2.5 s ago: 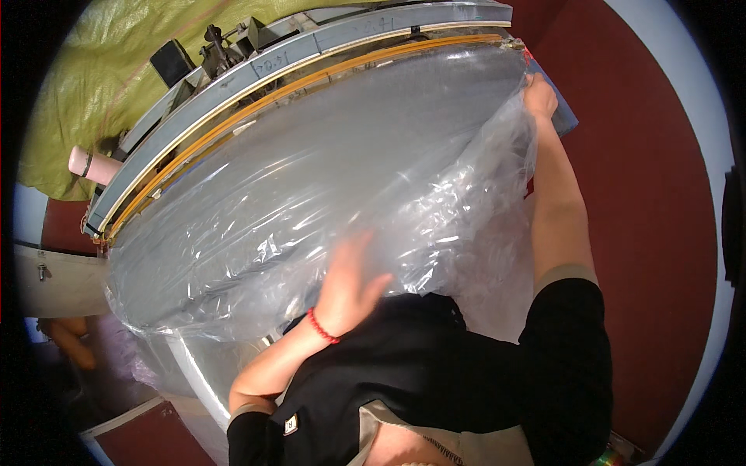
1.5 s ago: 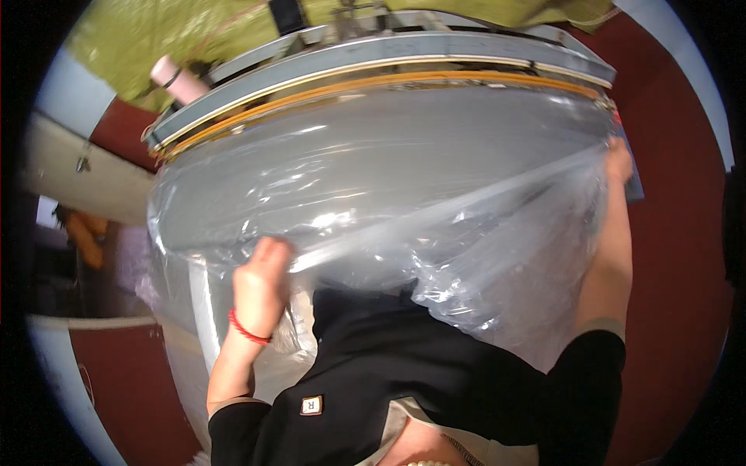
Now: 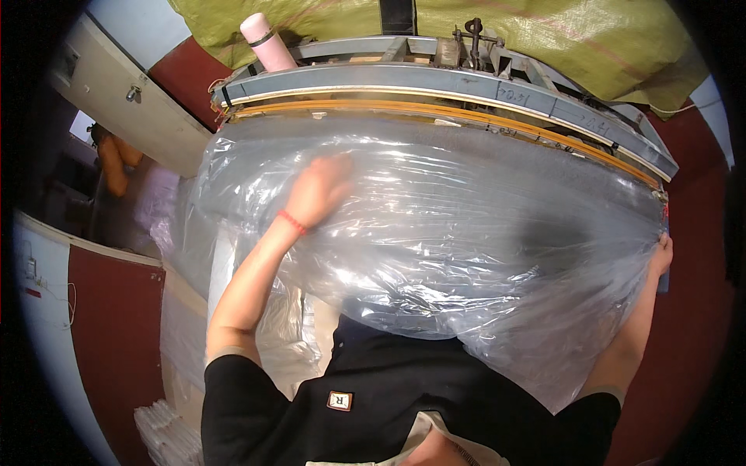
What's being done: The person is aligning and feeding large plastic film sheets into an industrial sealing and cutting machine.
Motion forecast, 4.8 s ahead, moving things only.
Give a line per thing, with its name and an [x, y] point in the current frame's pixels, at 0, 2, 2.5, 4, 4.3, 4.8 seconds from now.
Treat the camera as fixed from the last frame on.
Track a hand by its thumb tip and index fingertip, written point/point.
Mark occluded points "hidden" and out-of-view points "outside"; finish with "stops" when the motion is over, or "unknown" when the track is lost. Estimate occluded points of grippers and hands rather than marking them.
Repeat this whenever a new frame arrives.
clear plastic film sheet: [431, 227] [431, 210] [450, 240] [429, 236] [440, 243] [455, 247]
left hand: [350, 184]/[348, 163] [252, 119]/[250, 117] [314, 224]/[311, 186] [234, 170]/[243, 166] [267, 201]/[268, 218] [329, 178]/[326, 143]
right hand: [665, 234]/[664, 236] [523, 109]/[530, 105] [629, 213]/[632, 218] [651, 237]/[655, 246] stops

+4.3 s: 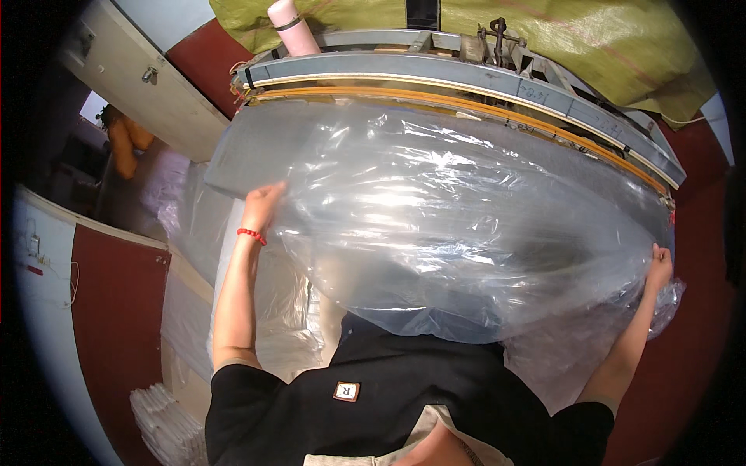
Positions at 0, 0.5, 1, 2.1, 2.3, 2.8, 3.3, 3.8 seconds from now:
clear plastic film sheet: [455, 233] [464, 241] [461, 243] [509, 184] [506, 188] [564, 199] [529, 285] [553, 327]
left hand: [283, 183]/[283, 200] [349, 162]/[347, 128] [313, 141]/[306, 137] [280, 94]/[282, 97] [273, 97]/[276, 95] [238, 133]/[236, 131] [432, 275]/[440, 262] [475, 289]/[490, 277]
right hand: [657, 244]/[659, 253] [657, 242]/[659, 251] [660, 242]/[661, 249] [655, 182]/[654, 187] [655, 183]/[657, 187] [677, 290]/[681, 289] [636, 325]/[639, 327] [636, 307]/[641, 305]

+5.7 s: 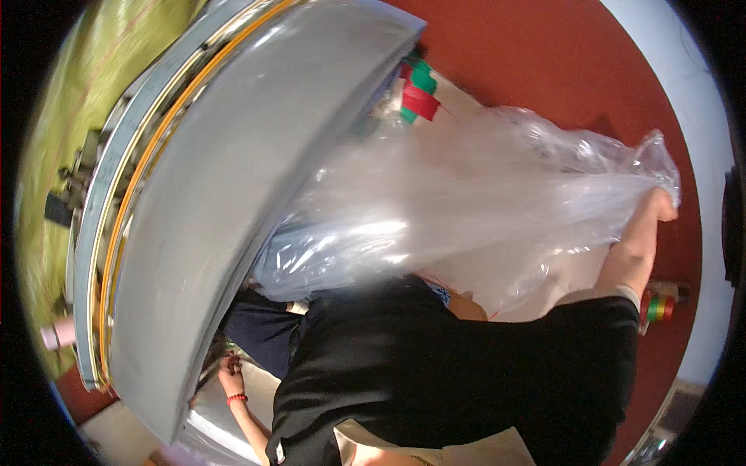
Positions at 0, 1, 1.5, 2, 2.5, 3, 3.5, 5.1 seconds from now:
clear plastic film sheet: [466, 210] [336, 241] [336, 241] [336, 241] hidden hidden hidden hidden
clear plastic film sheet: hidden [248, 434] [259, 444] [251, 440] outside [216, 406] [226, 347] [214, 236]
left hand: [234, 367]/[235, 356] [221, 413]/[212, 411] [237, 432]/[236, 431] [234, 440]/[234, 439] [199, 456]/[189, 450] [136, 413]/[134, 420] [167, 459]/[160, 451] [143, 395]/[134, 397]
right hand: [669, 195]/[666, 195] [450, 83]/[447, 77] [455, 24]/outside [251, 60]/[230, 38] [165, 333]/[135, 322] [297, 222]/[285, 212] outside [323, 50]/[325, 29]

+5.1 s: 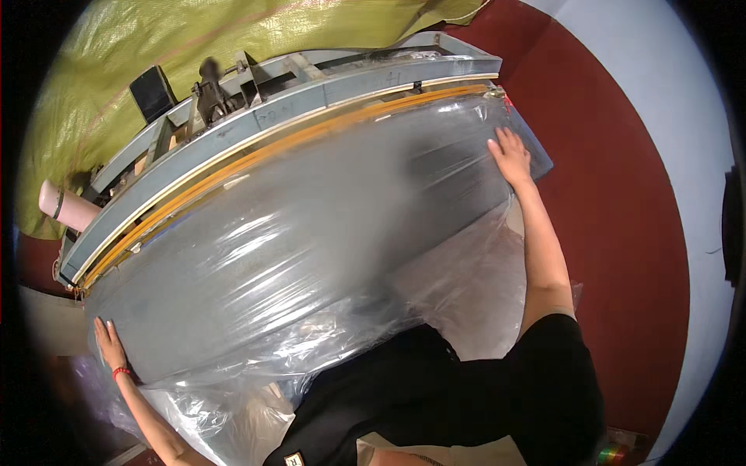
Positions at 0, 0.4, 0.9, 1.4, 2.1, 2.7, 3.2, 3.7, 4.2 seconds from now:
clear plastic film sheet: [321, 250] [298, 256] [258, 259] [242, 278] [370, 166] [370, 166] [370, 166] [370, 166] [355, 171]
clear plastic film sheet: hidden hidden [216, 453] outside outside [277, 338] [348, 280] [346, 267] [328, 269]
left hand: [108, 324]/[97, 317] [92, 330]/[83, 325] [199, 458]/[191, 461] outside [156, 421]/[134, 395] [76, 325]/[74, 320] [165, 266]/[169, 280] [156, 271]/[161, 285] [154, 287]/[158, 300]
right hand: [482, 151]/[489, 134] [488, 153]/[501, 133] [459, 99]/[461, 83] [383, 97]/[380, 72] [197, 362]/[152, 320] [493, 184]/[490, 183] [506, 163]/[509, 170] [499, 153]/[509, 159] [461, 122]/[468, 123]

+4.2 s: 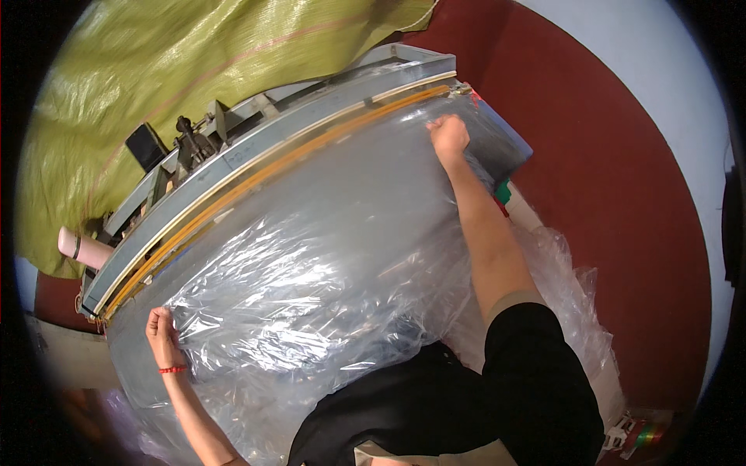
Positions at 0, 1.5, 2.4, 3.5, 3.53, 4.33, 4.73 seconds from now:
clear plastic film sheet: [326, 192] [244, 322] [288, 262] [229, 363] [229, 363] [274, 380] [288, 322]
clear plastic film sheet: [315, 285] [270, 325] [291, 272] [227, 366] [227, 366] [271, 384] [293, 331]
left hand: [165, 312]/[169, 323] [145, 326]/[140, 327] [111, 308]/[116, 313] [132, 364]/[131, 362] [133, 367]/[132, 365] [135, 423]/[132, 415] [133, 340]/[123, 335]
right hand: [431, 126]/[438, 126] [529, 123]/[530, 121] [445, 90]/[450, 91] [208, 235]/[197, 204] [180, 282]/[165, 249] [537, 114]/[537, 117] [516, 127]/[520, 128]

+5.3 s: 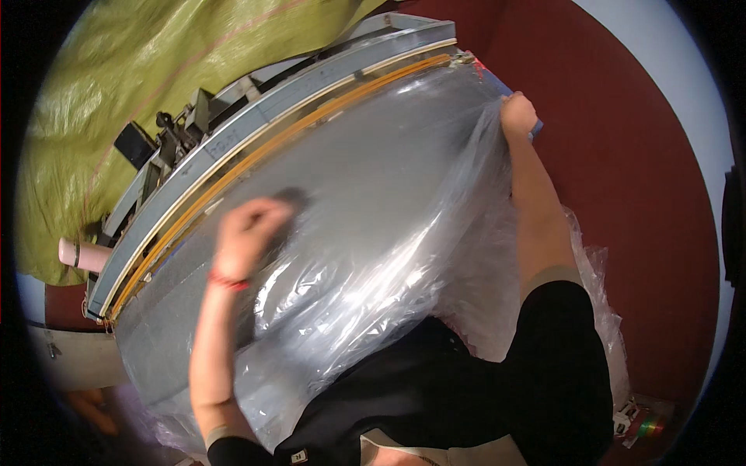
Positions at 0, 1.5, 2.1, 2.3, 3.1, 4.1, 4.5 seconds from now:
clear plastic film sheet: [361, 256] [273, 321] [274, 294] [276, 278] [274, 267] [236, 370] [296, 336]
clear plastic film sheet: [361, 274] [274, 329] [274, 303] [281, 288] [276, 272] [234, 373] [293, 340]
left hand: [281, 213]/[284, 212] [168, 344]/[156, 332] [132, 314]/[133, 313] [122, 318]/[125, 319] [117, 315]/[119, 316] [147, 393]/[143, 386] [258, 413]/[262, 412]
right hand: [508, 98]/[516, 102] [508, 91]/[515, 93] [535, 77]/[534, 78] [475, 61]/[479, 65] [450, 48]/[452, 50] [160, 324]/[163, 315] [433, 92]/[435, 89]

